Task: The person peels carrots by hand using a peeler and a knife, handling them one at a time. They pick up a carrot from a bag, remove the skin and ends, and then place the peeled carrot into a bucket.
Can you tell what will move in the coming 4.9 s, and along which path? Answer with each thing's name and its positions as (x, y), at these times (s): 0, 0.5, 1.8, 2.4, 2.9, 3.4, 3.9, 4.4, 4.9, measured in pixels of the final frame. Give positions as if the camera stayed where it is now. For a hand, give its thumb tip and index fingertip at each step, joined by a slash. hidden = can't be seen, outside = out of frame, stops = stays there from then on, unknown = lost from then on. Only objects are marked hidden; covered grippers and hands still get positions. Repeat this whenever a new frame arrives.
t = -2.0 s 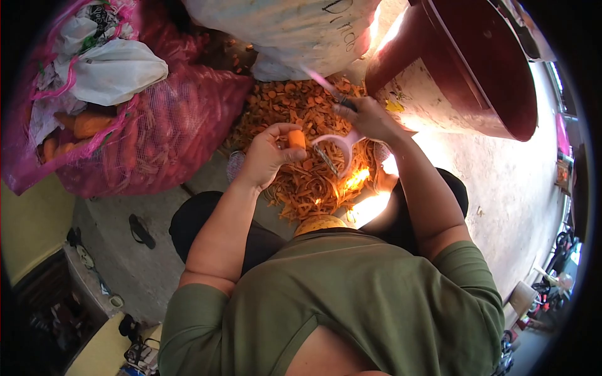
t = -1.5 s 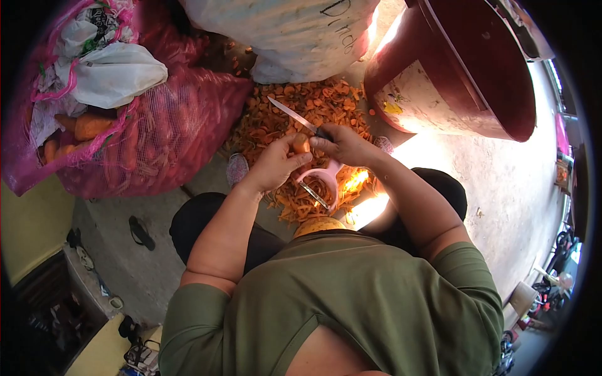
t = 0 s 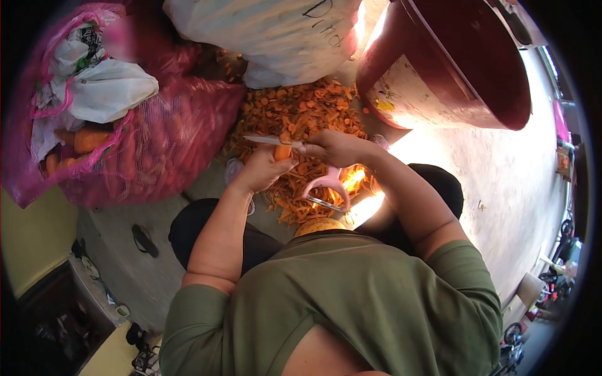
black-handled knife: (285, 143) (300, 109) (328, 120) (321, 122) (336, 103) (296, 130) (285, 130) (300, 107) (331, 87)
pink Y-shaped peeler: (330, 184) (327, 153) (316, 152) (312, 153) (315, 135) (299, 183) (294, 179) (310, 154) (330, 129)
small carrot: (282, 151) (278, 138) hidden hidden hidden hidden hidden hidden hidden
large thick carrot: (91, 140) (91, 140) hidden (97, 144) (144, 181) (280, 184) (275, 188) (283, 192) (278, 190)
left hand: (299, 163)/(299, 157) (288, 144)/(278, 134) (93, 123)/(84, 126) (89, 139)/(83, 120) (136, 169)/(142, 155) (266, 155)/(284, 155) (271, 160)/(287, 161) (278, 170)/(294, 170) (273, 166)/(289, 169)
right hand: (303, 148)/(315, 150) (311, 123)/(321, 137) (332, 144)/(346, 152) (325, 143)/(338, 150) (335, 128)/(342, 132) (302, 161)/(318, 156) (297, 150)/(316, 144) (312, 131)/(323, 130) (331, 114)/(344, 113)

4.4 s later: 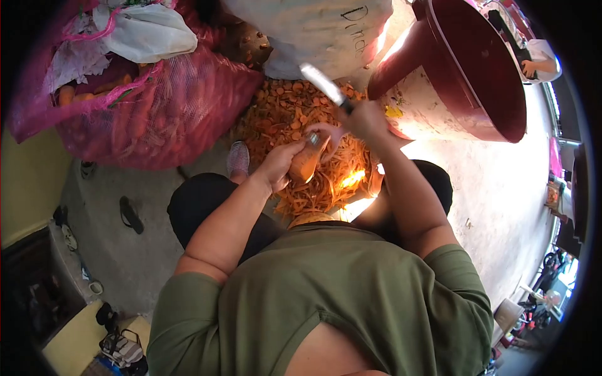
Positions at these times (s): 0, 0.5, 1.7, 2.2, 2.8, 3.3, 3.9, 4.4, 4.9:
black-handled knife: (330, 90) (358, 80) (311, 111) (324, 98) (350, 79) (341, 84) (352, 79) (336, 90) (313, 111)
pink Y-shaped peeler: (331, 134) (351, 116) (320, 157) (331, 141) (343, 118) (338, 129) (343, 120) (334, 135) (320, 155)
right hand: (338, 113)/(345, 115) (355, 102)/(364, 105) (321, 132)/(330, 128) (333, 118)/(342, 120) (350, 100)/(359, 103) (342, 109)/(350, 112) (352, 100)/(358, 105) (341, 111)/(347, 113) (324, 131)/(331, 127)

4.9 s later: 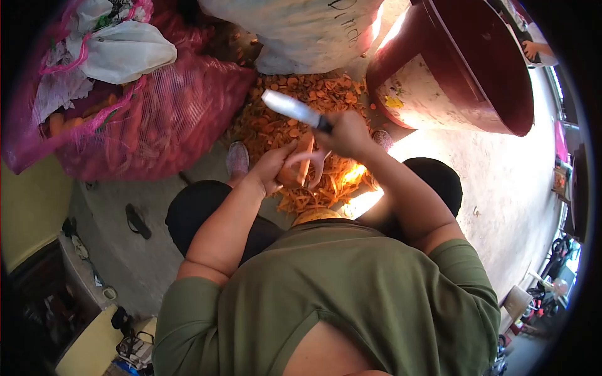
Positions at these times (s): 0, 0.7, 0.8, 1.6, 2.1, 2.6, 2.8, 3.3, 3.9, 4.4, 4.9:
black-handled knife: (303, 113) (347, 75) (343, 75) (350, 75) (358, 69) (338, 82) (322, 89) (309, 108) (318, 99) (329, 89) (326, 87)
pink Y-shaped peeler: (313, 160) (341, 115) (336, 119) (344, 114) (347, 106) (337, 121) (324, 138) (317, 156) (327, 145) (333, 132) (330, 134)
right hand: (315, 134)/(324, 128) (347, 99)/(355, 99) (343, 102)/(352, 101) (348, 96)/(357, 97) (356, 88)/(365, 91) (343, 101)/(353, 102) (329, 112)/(337, 112) (318, 127)/(327, 126) (331, 119)/(338, 116) (338, 109)/(346, 108) (335, 111)/(342, 111)

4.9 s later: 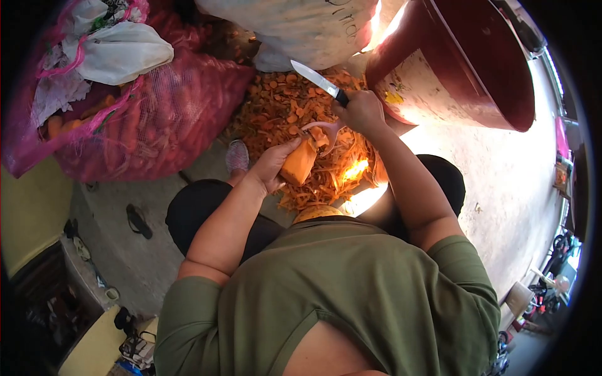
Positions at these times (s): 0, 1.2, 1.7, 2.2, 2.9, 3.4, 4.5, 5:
black-handled knife: (325, 84) (343, 76) (357, 65) (315, 103) (310, 138) (316, 161) (301, 137) (302, 136)
pink Y-shaped peeler: (329, 131) (337, 112) (346, 103) (331, 154) (339, 175) (331, 162) (328, 185) (328, 181)
large thick carrot: (301, 160) (300, 157) (301, 160) (293, 149) (293, 140) (284, 135) (292, 134) (293, 136)
left hand: (293, 135)/(309, 143) (294, 139)/(308, 144) (296, 141)/(310, 148) (296, 139)/(299, 137) (301, 149)/(291, 138) (291, 123)/(287, 118) (301, 150)/(296, 133) (300, 151)/(297, 134)
right hand: (334, 107)/(341, 107) (341, 94)/(351, 96) (357, 87)/(365, 91) (323, 128)/(333, 136) (320, 151)/(335, 169) (319, 139)/(319, 157) (314, 148)/(323, 159) (313, 148)/(324, 159)

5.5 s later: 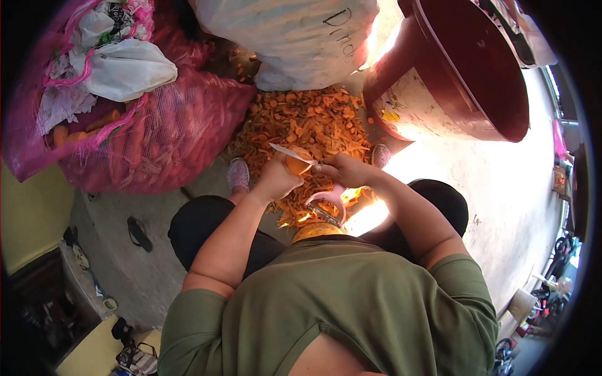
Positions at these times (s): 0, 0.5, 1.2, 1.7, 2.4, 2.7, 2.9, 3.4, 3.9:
black-handled knife: (302, 159) (330, 156) (301, 162) (299, 160) (317, 135) (305, 147) (296, 156) (298, 156) (302, 158)
pink Y-shaped peeler: (332, 197) (339, 161) (329, 204) (323, 200) (334, 170) (334, 180) (329, 201) (331, 197) (342, 195)
large thick carrot: (296, 162) (294, 153) (294, 158) (298, 161) (302, 161) (288, 161) (289, 158) (297, 161) (290, 177)
left hand: (303, 178)/(305, 160) (307, 168)/(298, 142) (304, 174)/(300, 162) (306, 177)/(299, 163) (309, 178)/(301, 148) (302, 166)/(294, 148) (305, 166)/(297, 149) (308, 173)/(304, 157) (302, 181)/(308, 168)
right hand: (314, 168)/(324, 177) (331, 144)/(328, 156) (312, 171)/(325, 181) (309, 170)/(320, 179) (325, 144)/(329, 165) (316, 152)/(321, 169) (306, 170)/(318, 183) (308, 167)/(317, 181) (314, 168)/(326, 179)

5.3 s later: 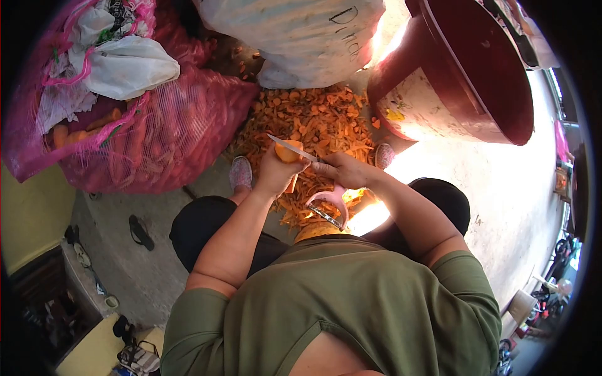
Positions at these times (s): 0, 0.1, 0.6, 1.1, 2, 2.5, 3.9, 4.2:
black-handled knife: (301, 152) (300, 153) (306, 141) (301, 152) (301, 158) (312, 137) (303, 116) (352, 85)
pink Y-shaped peeler: (334, 198) (333, 199) (331, 192) (336, 197) (344, 200) (344, 176) (313, 174) (335, 140)
large thick carrot: (289, 160) (288, 160) (288, 162) (291, 166) (294, 162) (291, 170) (296, 187) (292, 186)
left hand: (305, 160)/(297, 144) (304, 160)/(295, 144) (305, 161)/(297, 145) (306, 165)/(302, 153) (310, 170)/(307, 155) (294, 151)/(302, 151) (287, 150)/(308, 163) (284, 151)/(307, 167)
right hand: (311, 166)/(327, 179) (310, 167)/(326, 181) (313, 158)/(323, 170) (312, 165)/(323, 178) (315, 170)/(326, 182) (322, 147)/(337, 167) (315, 134)/(329, 128) (345, 107)/(355, 111)

